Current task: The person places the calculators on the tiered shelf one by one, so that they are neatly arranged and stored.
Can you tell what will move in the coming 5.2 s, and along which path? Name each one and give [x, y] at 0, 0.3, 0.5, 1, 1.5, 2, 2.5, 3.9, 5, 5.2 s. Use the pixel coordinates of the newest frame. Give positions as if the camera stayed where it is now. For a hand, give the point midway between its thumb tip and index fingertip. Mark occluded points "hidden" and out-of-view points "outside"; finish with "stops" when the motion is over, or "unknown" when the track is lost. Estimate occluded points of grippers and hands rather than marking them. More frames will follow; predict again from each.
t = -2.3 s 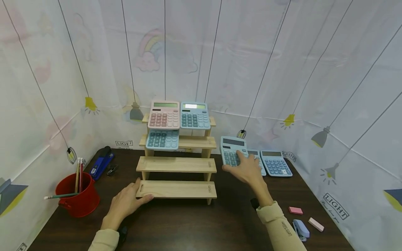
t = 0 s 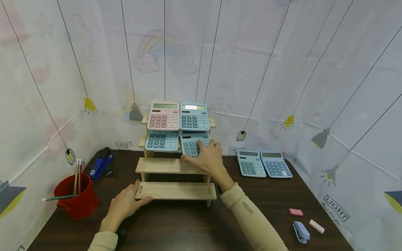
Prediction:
light teal calculator: [251, 164] [251, 164] [251, 164] [251, 164] [251, 164] [251, 164] [251, 164] [250, 163] [242, 169] [240, 170]
right hand: [198, 147] [197, 146] [198, 146] [195, 143] [195, 141] [212, 139] [244, 153] [250, 162] [244, 168] [242, 169]

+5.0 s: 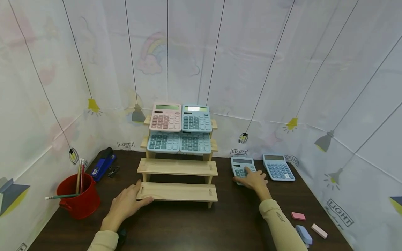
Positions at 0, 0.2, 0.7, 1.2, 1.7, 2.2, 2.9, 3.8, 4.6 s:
light teal calculator: [244, 171] [242, 172] [240, 173] [235, 173] [220, 175] [207, 175] [197, 170] [181, 168] [165, 164]
right hand: [246, 171] [244, 171] [242, 173] [238, 174] [224, 178] [213, 180] [202, 172] [186, 172] [170, 166]

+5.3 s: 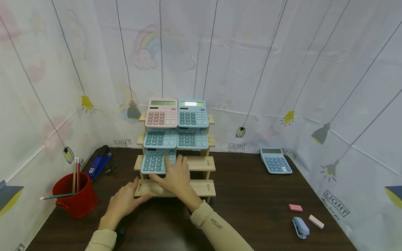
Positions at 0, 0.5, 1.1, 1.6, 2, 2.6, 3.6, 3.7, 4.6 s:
light blue calculator with blue keys: [276, 161] [276, 161] [276, 161] [276, 161] [276, 161] [275, 160] [271, 164] [270, 164] [250, 168]
right hand: [166, 163] [192, 172] [242, 161] [269, 164] [277, 168] [278, 166] [273, 165] [272, 166] [254, 170]

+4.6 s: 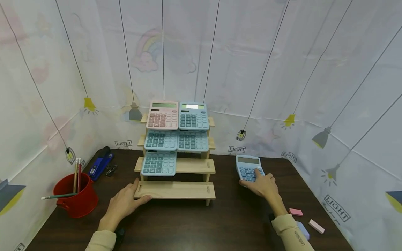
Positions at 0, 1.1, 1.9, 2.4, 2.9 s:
light blue calculator with blue keys: [250, 171] [213, 175] [197, 168] [194, 165] [193, 164]
right hand: [254, 173] [219, 181] [202, 171] [197, 166] [195, 162]

